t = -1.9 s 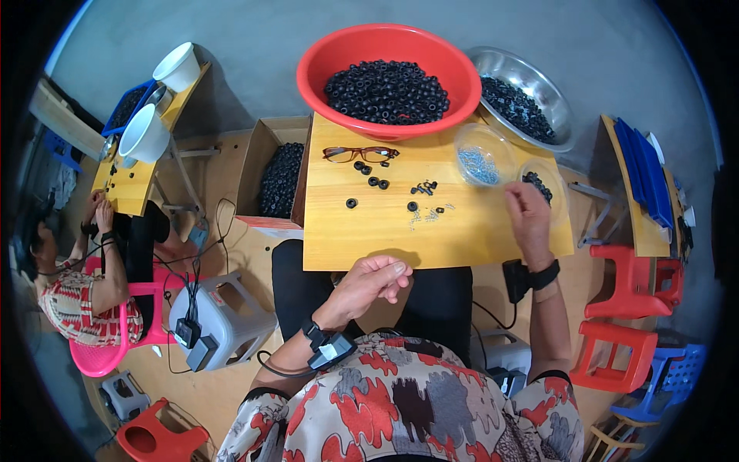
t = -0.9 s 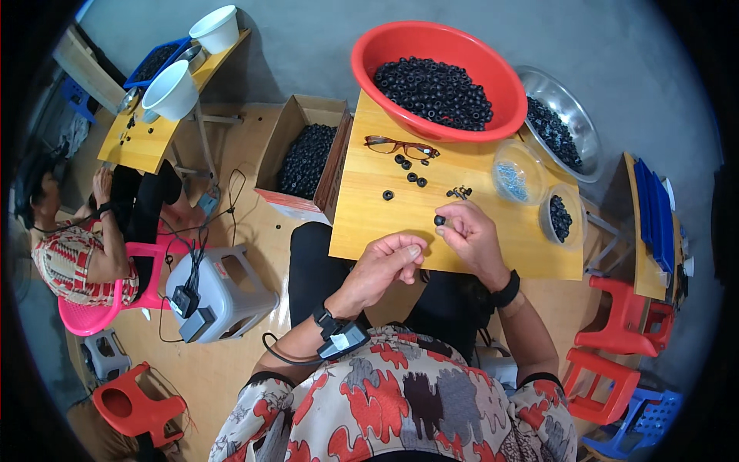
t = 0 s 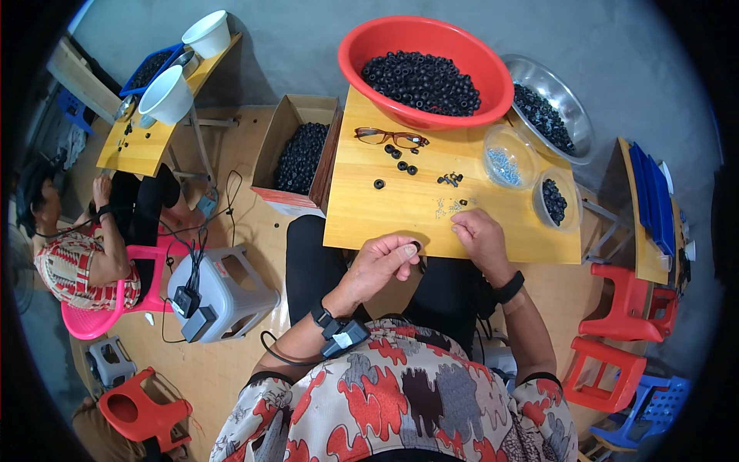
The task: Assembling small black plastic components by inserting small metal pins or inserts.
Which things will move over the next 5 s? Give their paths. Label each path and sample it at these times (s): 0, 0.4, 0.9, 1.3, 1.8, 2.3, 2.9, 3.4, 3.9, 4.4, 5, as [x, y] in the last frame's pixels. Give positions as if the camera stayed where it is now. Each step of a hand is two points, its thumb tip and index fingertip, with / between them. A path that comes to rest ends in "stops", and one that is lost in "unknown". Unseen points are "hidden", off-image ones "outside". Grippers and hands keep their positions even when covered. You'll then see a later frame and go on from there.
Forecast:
black plastic ring wheel: [416, 245] [413, 245] [409, 242] [408, 239] [409, 243] hidden hidden [398, 237] hidden hidden hidden
tiny metal spring pin: hidden hidden hidden [438, 218] [428, 229] [416, 241] [422, 240] hidden hidden hidden hidden
left hand: [412, 247]/[422, 249] [409, 248]/[420, 246] [404, 245]/[417, 242] [405, 243]/[416, 237] [408, 248]/[419, 243] [408, 241]/[417, 245] [404, 239]/[418, 241] [413, 242]/[417, 239] [410, 233]/[413, 251] stops
right hand: [458, 228]/[459, 219] [437, 220]/[441, 211] [436, 214]/[436, 209] [439, 217]/[438, 213] [424, 240]/[420, 233] [422, 245]/[418, 233] [430, 241]/[426, 234] [427, 241]/[422, 234] [427, 237]/[416, 233] [424, 248]/[419, 236] [424, 237]/[421, 255]

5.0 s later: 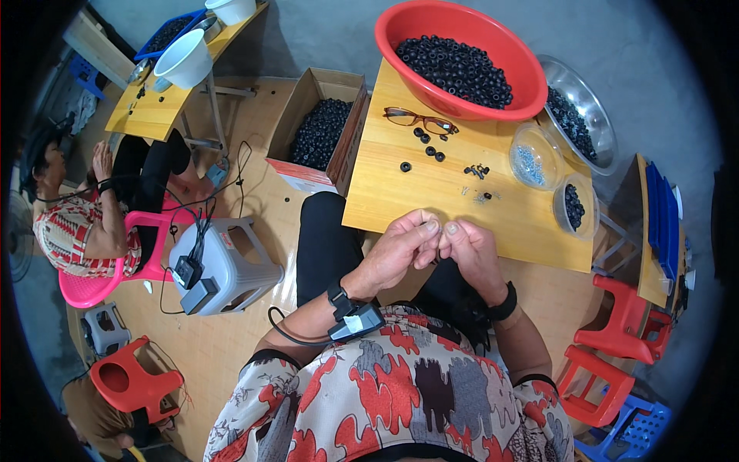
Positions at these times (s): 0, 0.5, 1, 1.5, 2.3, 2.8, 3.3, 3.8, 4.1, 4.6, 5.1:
tiny metal spring pin: hidden hidden [448, 227] hidden hidden [441, 228] [440, 228] [438, 222] [436, 219] [433, 213] hidden
right hand: [449, 226]/[442, 244] [446, 233]/[445, 243] [444, 232]/[446, 224] [447, 228]/[442, 238] [447, 230]/[450, 236] [448, 231]/[445, 224] [447, 231]/[441, 224] [448, 228]/[443, 224] [448, 230]/[444, 224] [440, 241]/[451, 230] [445, 228]/[447, 221]

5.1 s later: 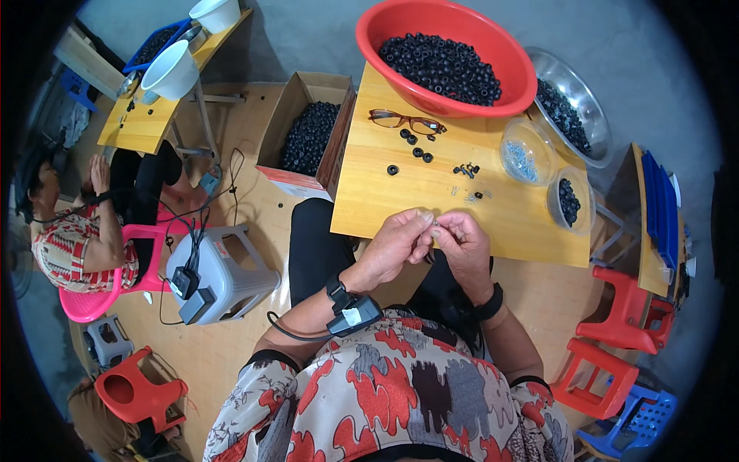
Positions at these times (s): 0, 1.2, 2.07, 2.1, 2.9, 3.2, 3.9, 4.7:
tiny metal spring pin: hidden hidden hidden hidden [461, 214] [443, 221] [438, 223] hidden
left hand: [427, 212]/[434, 230] [429, 226]/[433, 220] [429, 244]/[434, 231] [430, 245]/[435, 231] [439, 229]/[449, 220] [437, 225]/[446, 222] [430, 219]/[439, 223] [432, 217]/[432, 225]
right hand: [436, 230]/[437, 222] [450, 224]/[452, 218] [490, 203]/[490, 200] [489, 203]/[490, 200] [466, 221]/[467, 212] [451, 229]/[452, 221] [445, 229]/[445, 215] [467, 218]/[468, 207]

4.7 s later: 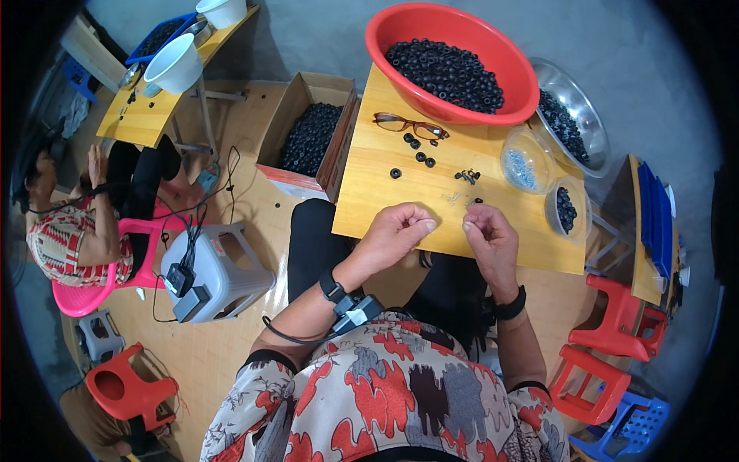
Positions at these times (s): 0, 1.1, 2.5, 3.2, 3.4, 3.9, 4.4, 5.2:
black plastic ring wheel: hidden [414, 226] [420, 244] [421, 246] [426, 243] [429, 248] [423, 247] [423, 236]
small black plastic insert: [478, 201] [478, 201] [478, 201] [478, 201] [478, 201] [478, 201] [478, 201] [462, 211]
left hand: [433, 221]/[432, 229] [418, 234]/[421, 201] [415, 249]/[421, 195] [422, 249]/[428, 219] [423, 250]/[432, 232] [425, 249]/[432, 247] [420, 250]/[426, 250] [418, 238]/[428, 236]
right hand: [466, 224]/[469, 213] [452, 236]/[449, 227] [435, 245]/[422, 234] [427, 254]/[421, 239] [429, 252]/[427, 237] [439, 249]/[432, 238] [464, 231]/[463, 223] [469, 216]/[471, 207]

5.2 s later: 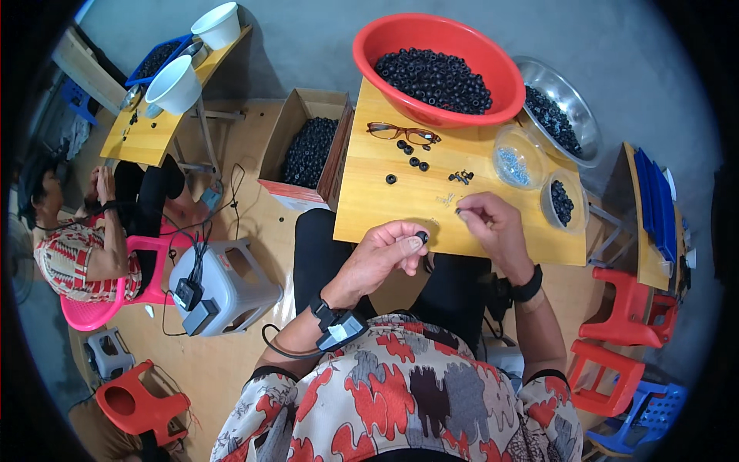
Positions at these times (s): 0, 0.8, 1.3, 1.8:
small black plastic insert: [458, 210] [428, 235] [428, 235] hidden
right hand: [466, 215]/[467, 205] [439, 239]/[436, 227] [437, 239]/[434, 229] [436, 243]/[433, 233]

